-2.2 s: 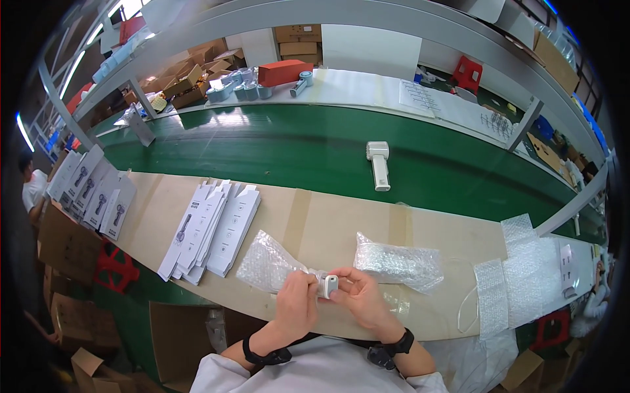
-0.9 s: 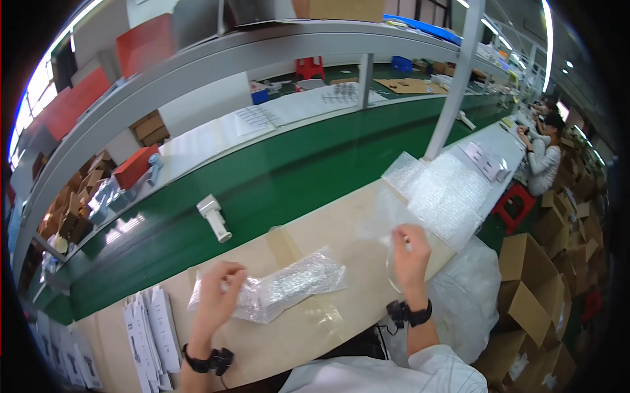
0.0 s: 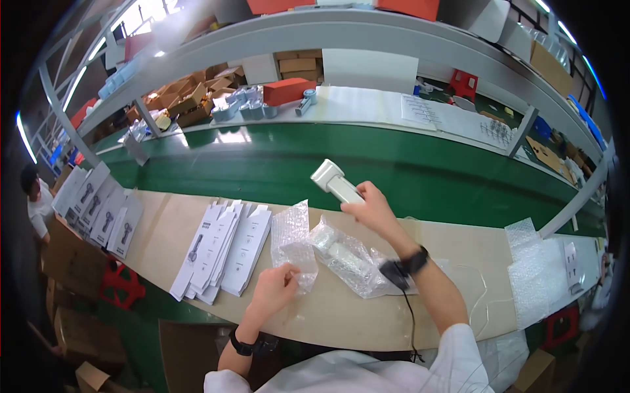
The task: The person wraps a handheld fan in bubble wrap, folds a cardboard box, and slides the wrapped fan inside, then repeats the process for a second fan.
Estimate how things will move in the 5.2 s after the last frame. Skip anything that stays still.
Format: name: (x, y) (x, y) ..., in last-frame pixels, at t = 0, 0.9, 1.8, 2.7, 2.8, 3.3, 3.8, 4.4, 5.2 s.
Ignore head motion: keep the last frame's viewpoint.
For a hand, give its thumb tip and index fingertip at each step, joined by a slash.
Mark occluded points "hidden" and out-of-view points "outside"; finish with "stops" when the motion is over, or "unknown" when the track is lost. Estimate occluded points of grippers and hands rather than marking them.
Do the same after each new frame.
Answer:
white handheld fan: (337, 184) (368, 283) (363, 290) (350, 280) (352, 280) (340, 289) (327, 290) (323, 278) (341, 243)
bubble wrap bag: (293, 244) (309, 251) (300, 258) (282, 273) (279, 272) (291, 253) (323, 287) (321, 276) (340, 243)
white printed cardboard fan box: (197, 249) (197, 249) (197, 249) (197, 249) (197, 249) (197, 249) (197, 249) (197, 247) (323, 293)
left hand: (295, 280)/(296, 277) (326, 278)/(324, 270) (327, 282)/(329, 278) (345, 296)/(348, 290) (339, 295)/(340, 286) (343, 306)/(353, 295) (346, 325)/(356, 311) (219, 245)/(197, 228) (320, 338)/(311, 276)
right hand: (345, 210)/(355, 194) (375, 310)/(376, 287) (370, 322)/(371, 288) (366, 307)/(371, 280) (367, 307)/(372, 281) (357, 314)/(357, 288) (351, 314)/(348, 298) (326, 320)/(322, 304) (366, 305)/(349, 283)

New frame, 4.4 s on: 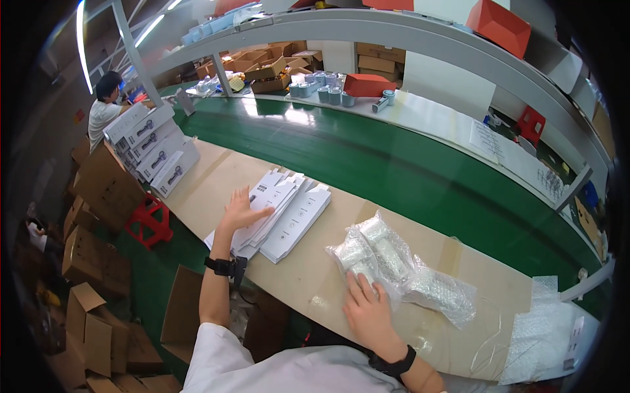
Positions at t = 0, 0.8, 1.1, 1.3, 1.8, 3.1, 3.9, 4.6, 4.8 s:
white handheld fan: (361, 267) (407, 245) stops
bubble wrap bag: (359, 265) (405, 245) stops
white printed cardboard fan box: (246, 206) (363, 279) (387, 285) (386, 283) (415, 277) (391, 294) (393, 292) (397, 291) (398, 290)
left hand: (268, 210)/(251, 188) (341, 322)/(357, 259) (369, 327)/(402, 276) (370, 320)/(400, 274) (379, 301)/(367, 274) (371, 291)/(358, 285) (369, 289)/(385, 278) (385, 282)/(397, 258) (386, 279)/(394, 256)
right hand: (349, 309)/(351, 292) (396, 302)/(387, 277) (407, 311)/(406, 287) (420, 302)/(419, 281) (401, 310)/(444, 264) (405, 309)/(412, 247) (397, 295)/(403, 265) (395, 291)/(408, 263) (395, 287)/(408, 262)

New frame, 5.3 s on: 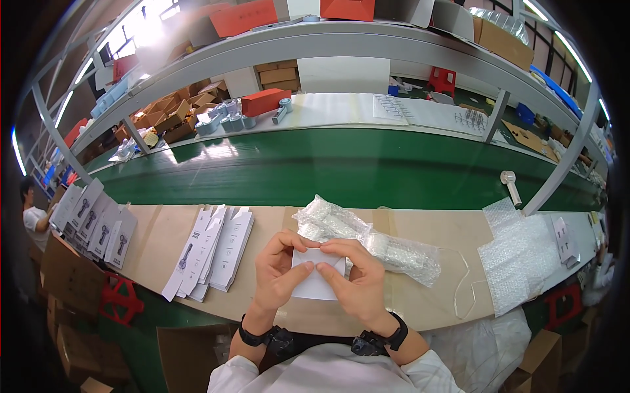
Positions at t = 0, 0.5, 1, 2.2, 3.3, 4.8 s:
white handheld fan: (311, 230) (311, 230) (311, 230) (359, 225) (367, 309) hidden
bubble wrap bag: (310, 230) (310, 230) (310, 230) (358, 225) (371, 310) hidden
white printed cardboard fan box: (318, 273) (317, 273) (286, 277) (276, 272) (299, 282) hidden
bubble wrap bag: hidden hidden hidden hidden (503, 271) (527, 255)
left hand: (312, 267)/(301, 249) (315, 275)/(304, 247) (238, 276)/(227, 243) (287, 287)/(296, 241) (316, 309)/(339, 270) (303, 167)/(294, 157)
right hand: (321, 267)/(323, 248) (320, 268)/(321, 248) (336, 270)/(335, 243) (362, 252)/(371, 232) (351, 286)/(345, 282) (500, 277)/(507, 272)

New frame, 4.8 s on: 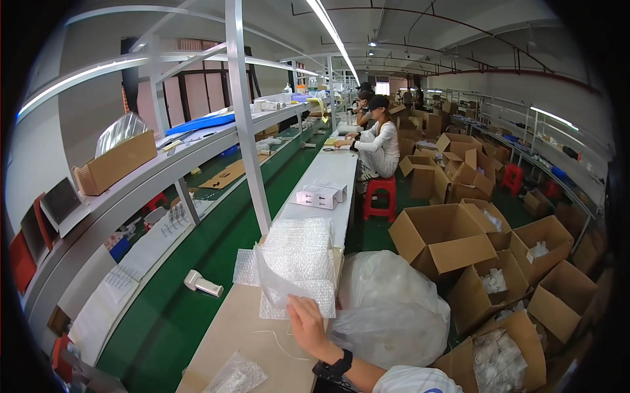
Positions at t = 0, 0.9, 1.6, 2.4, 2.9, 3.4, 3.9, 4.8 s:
bubble wrap bag: (279, 280) outside (276, 296) (250, 321) stops
left hand: outside/(117, 392) outside unknown
right hand: (290, 309)/(289, 301) outside (278, 297)/(268, 282) outside outside outside outside/(188, 390) outside

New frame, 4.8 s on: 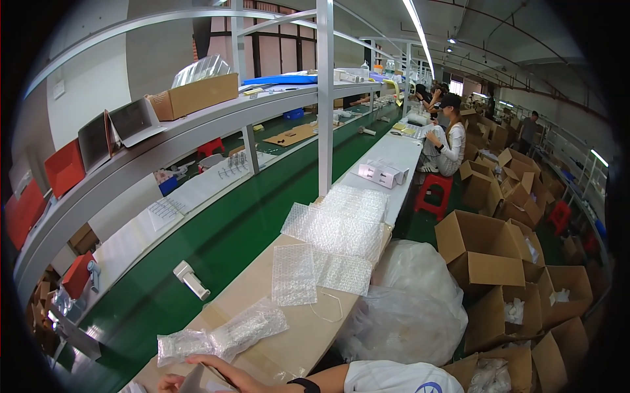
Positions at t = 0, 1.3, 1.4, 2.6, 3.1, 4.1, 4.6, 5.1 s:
white handheld fan in bubble wrap: (185, 346) (185, 346) (185, 346) (185, 346) (185, 346) (185, 346) (188, 340) (201, 360)
white printed cardboard fan box: (205, 381) (190, 389) (191, 391) (195, 387) (186, 391) outside (169, 390) (175, 388)
left hand: outside (215, 392)/(197, 377) (215, 392)/(195, 375) (203, 383)/(190, 380) outside/(184, 371) outside outside/(181, 384) outside/(165, 379)
right hand: outside/(211, 367) (225, 385)/(205, 365) (224, 384)/(203, 363) (214, 380)/(199, 356) (222, 383)/(196, 348) (212, 388)/(202, 380) (200, 350)/(202, 337) (231, 352)/(204, 343)

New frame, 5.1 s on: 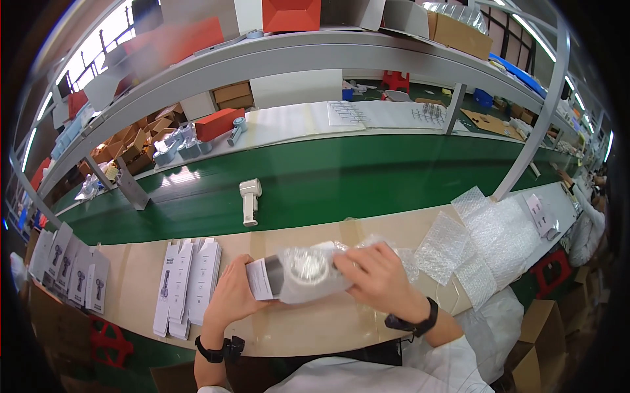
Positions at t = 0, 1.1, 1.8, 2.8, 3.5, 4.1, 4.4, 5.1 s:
white handheld fan in bubble wrap: (320, 270) (356, 299) (374, 281) hidden hidden hidden hidden hidden
white printed cardboard fan box: (262, 279) (288, 283) (339, 257) (238, 165) stops
bubble wrap bag: (443, 248) (443, 248) (443, 248) (443, 248) (450, 242) (312, 278) (309, 266) (254, 287)
white handheld fan: (250, 199) (250, 199) (250, 199) (203, 199) (225, 268) (245, 282) (234, 302) (327, 291)
left hand: (276, 305)/(251, 261) (289, 301)/(286, 271) (339, 283)/(317, 250) (204, 206)/(194, 202) (231, 295)/(234, 274) (292, 295)/(275, 273) (293, 293)/(285, 279) (291, 304)/(286, 286)
right hand: (351, 279)/(338, 257) (358, 314)/(347, 292) (361, 282)/(358, 269) (453, 276)/(456, 271) (456, 247)/(465, 234) (350, 293)/(352, 273) (293, 328)/(292, 299) (373, 290)/(356, 272)

